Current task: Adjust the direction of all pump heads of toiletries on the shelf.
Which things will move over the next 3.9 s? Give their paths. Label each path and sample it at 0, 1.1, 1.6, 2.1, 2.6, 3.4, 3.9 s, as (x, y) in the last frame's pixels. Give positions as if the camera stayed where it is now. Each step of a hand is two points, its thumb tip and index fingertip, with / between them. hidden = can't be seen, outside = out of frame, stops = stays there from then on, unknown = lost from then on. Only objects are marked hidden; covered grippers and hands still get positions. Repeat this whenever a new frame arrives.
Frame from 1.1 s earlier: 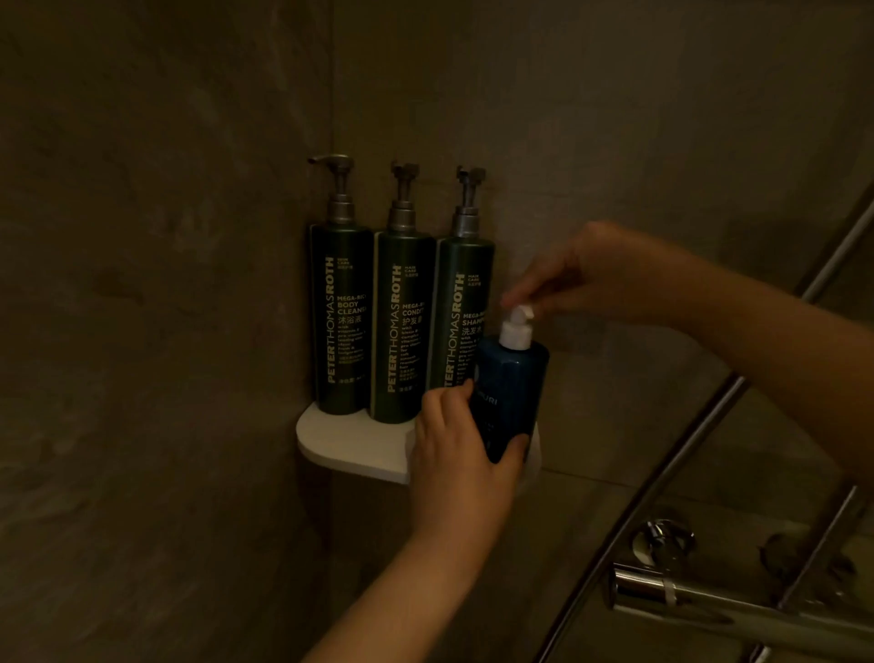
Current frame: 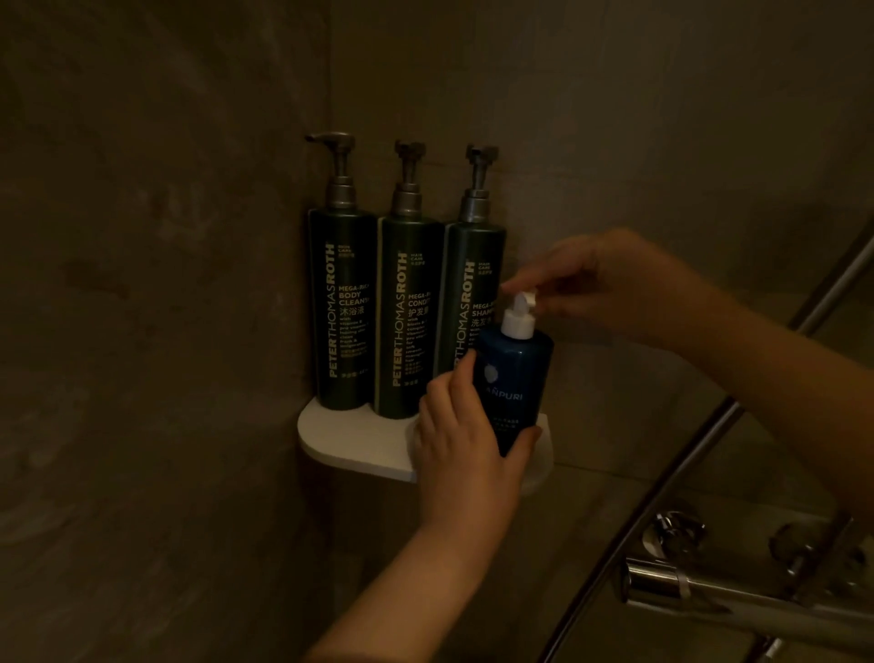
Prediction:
small blue bottle with white pump: (509, 379) (531, 369) (523, 367) stops
left hand: (538, 427)/(473, 345) (522, 455)/(521, 392) (518, 458)/(521, 399) (481, 488)/(483, 450) (452, 512)/(462, 465) (476, 553)/(471, 449) (476, 552)/(468, 450)
right hand: (533, 309)/(502, 284) (523, 413)/(576, 330) (518, 409)/(547, 345) (520, 461)/(526, 431) (513, 499)/(501, 479) (506, 557)/(505, 465) (499, 574)/(509, 470)

